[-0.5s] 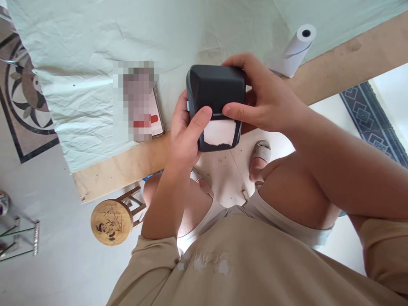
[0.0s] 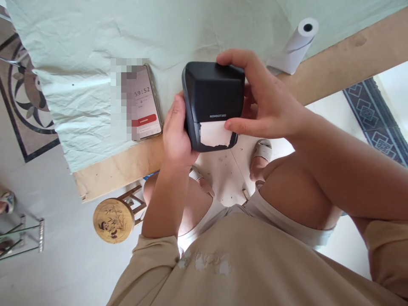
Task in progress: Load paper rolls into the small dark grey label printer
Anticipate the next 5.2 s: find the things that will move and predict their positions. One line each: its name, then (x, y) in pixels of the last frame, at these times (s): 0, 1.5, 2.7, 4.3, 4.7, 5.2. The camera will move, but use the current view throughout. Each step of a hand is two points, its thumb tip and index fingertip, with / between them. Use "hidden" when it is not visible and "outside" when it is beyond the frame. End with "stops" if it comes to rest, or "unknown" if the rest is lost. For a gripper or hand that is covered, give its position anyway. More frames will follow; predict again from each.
thin white paper roll with black core: (215, 133) (303, 19) (249, 73) stops
thick white paper roll: (299, 44) hidden (315, 19) (217, 114) (219, 137) (217, 135)
left hand: (176, 90)/(199, 93) (192, 95)/(198, 91) (194, 98)/(199, 93) (217, 126)/(187, 75) (205, 118)/(194, 82) (180, 93)/(201, 89)

